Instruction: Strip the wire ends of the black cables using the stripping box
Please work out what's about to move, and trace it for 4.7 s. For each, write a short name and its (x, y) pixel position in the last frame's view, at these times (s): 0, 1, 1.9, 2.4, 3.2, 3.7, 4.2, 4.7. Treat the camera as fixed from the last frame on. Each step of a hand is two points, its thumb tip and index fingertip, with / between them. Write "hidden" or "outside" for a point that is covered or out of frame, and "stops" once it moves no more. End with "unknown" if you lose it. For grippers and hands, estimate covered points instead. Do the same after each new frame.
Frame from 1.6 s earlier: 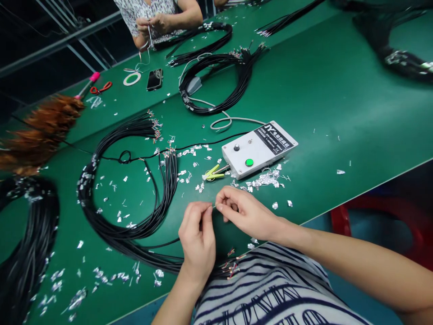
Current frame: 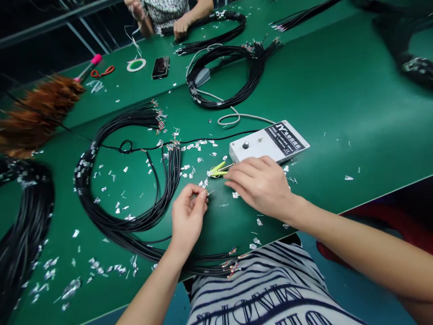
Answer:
black cable: (152, 242) (147, 228) (145, 241) (147, 241) (152, 242) (153, 240) (153, 243) (154, 246)
left hand: (210, 190)/(207, 198) (210, 172)/(204, 177) (202, 177)/(197, 182) (223, 217)/(208, 201) (212, 219)/(214, 214) (213, 220)/(215, 215) (216, 218)/(206, 213) (209, 224)/(222, 218)
right hand: (224, 181)/(224, 178) (225, 161)/(222, 169) (264, 173)/(259, 178) (215, 208)/(208, 199) (225, 203)/(223, 208) (224, 214)/(223, 218) (217, 216)/(219, 217) (227, 214)/(227, 220)

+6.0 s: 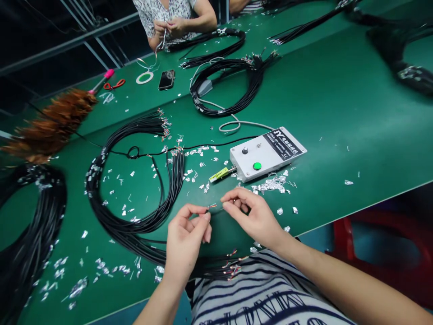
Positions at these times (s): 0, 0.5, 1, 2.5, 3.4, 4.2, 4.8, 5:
black cable: (153, 241) (148, 246) (196, 222) (153, 180) hidden hidden hidden hidden
left hand: (213, 211)/(206, 212) (214, 222)/(207, 224) (196, 224)/(198, 227) (156, 171)/(152, 174) (162, 188)/(152, 184) (229, 215)/(230, 220) (226, 204)/(223, 211) (224, 203)/(221, 210)
right hand: (221, 205)/(219, 205) (206, 215)/(212, 220) (223, 187)/(224, 190) (231, 216)/(233, 224) (233, 214)/(236, 219) (235, 207)/(228, 211) (233, 203)/(226, 200) (236, 211)/(225, 203)

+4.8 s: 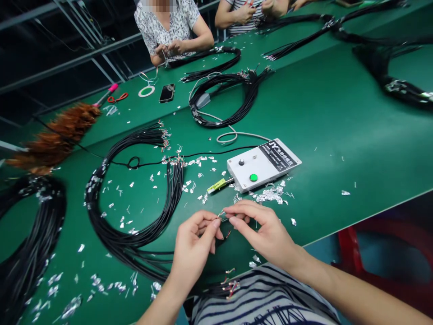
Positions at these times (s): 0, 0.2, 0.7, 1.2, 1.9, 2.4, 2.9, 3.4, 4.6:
left hand: (224, 217)/(221, 224) (221, 216)/(219, 223) (221, 219)/(219, 223) (218, 218)/(215, 225) (219, 220)/(215, 227) (208, 222)/(206, 215) (213, 213)/(210, 215) (206, 214)/(205, 219) (204, 217)/(203, 224)
right hand: (231, 217)/(223, 213) (234, 225)/(222, 216) (219, 217)/(219, 218) (227, 228)/(217, 214) (211, 216)/(214, 220) (206, 219)/(210, 223) (210, 217)/(215, 224) (212, 220)/(214, 214) (207, 217)/(206, 220)

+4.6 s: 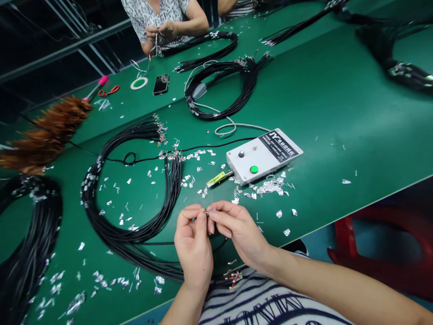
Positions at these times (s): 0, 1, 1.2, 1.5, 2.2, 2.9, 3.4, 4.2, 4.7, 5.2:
black cable: (154, 244) (157, 244) (156, 245) (157, 250) (154, 260) (154, 247) (155, 242) (152, 248) (146, 258) (148, 178)
left hand: (203, 212)/(203, 218) (222, 212)/(219, 208) (216, 209)/(212, 209) (212, 210)/(212, 212) (209, 204)/(207, 210) (205, 183)/(200, 190) (207, 182)/(203, 188) (207, 182)/(201, 189) (205, 201)/(203, 202) (155, 183)/(151, 192)
right hand: (207, 212)/(206, 215) (210, 212)/(213, 215) (211, 211)/(216, 216) (214, 208)/(216, 214) (220, 198)/(223, 201) (222, 173)/(225, 180) (223, 173)/(225, 179) (264, 182)/(263, 190) (209, 211)/(208, 207) (227, 202)/(223, 191)

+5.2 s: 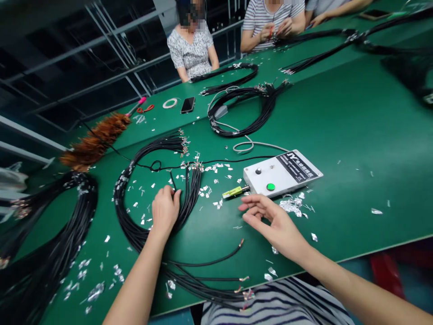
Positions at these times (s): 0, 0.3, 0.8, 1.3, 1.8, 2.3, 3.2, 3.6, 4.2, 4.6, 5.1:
black cable: (196, 265) (185, 262) (176, 255) (175, 251) (175, 248) (174, 247) (178, 247) (177, 246) stops
left hand: (178, 189)/(174, 197) (236, 254)/(239, 257) (227, 229)/(227, 238) (229, 226)/(228, 235) (233, 224)/(220, 230) (225, 225)/(223, 224) (227, 219)/(223, 226) (222, 218)/(220, 224) (221, 219)/(220, 227) (218, 221)/(217, 227) (227, 218)/(224, 220)
right hand: (244, 215)/(241, 204) (253, 226)/(251, 227) (238, 221)/(232, 222) (230, 224)/(231, 222) (228, 226)/(228, 219) (224, 222)/(225, 225) (227, 227)/(228, 220) (223, 225)/(224, 225) (221, 223)/(223, 226) (220, 223)/(221, 229) (222, 223)/(227, 227)

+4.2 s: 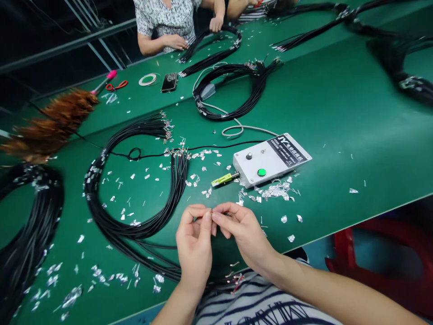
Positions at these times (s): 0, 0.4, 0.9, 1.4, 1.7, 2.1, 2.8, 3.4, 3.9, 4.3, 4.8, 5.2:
black cable: (159, 246) (159, 244) (160, 244) (165, 244) (161, 249) (158, 240) (160, 235) (161, 238) (164, 187) hidden hidden hidden
black cable: hidden hidden hidden hidden hidden (207, 264) (207, 264) (207, 264) (207, 264) (201, 269) (167, 243) (166, 241)
left hand: (210, 209)/(209, 217) (207, 212)/(206, 218) (216, 208)/(213, 210) (217, 203)/(215, 209) (213, 204)/(214, 211) (209, 185)/(204, 191) (212, 182)/(207, 188) (212, 183)/(206, 188) (154, 171)/(152, 172) (180, 186)/(178, 182) (221, 208)/(220, 214) (221, 209)/(219, 214)
right hand: (210, 214)/(212, 216) (209, 214)/(210, 220) (212, 214)/(217, 216) (222, 207)/(223, 202) (221, 199)/(224, 202) (229, 175)/(224, 176) (227, 175)/(228, 180) (273, 184)/(268, 189) (257, 219)/(251, 221) (235, 253)/(239, 260) (231, 199)/(223, 195) (231, 216)/(222, 214)

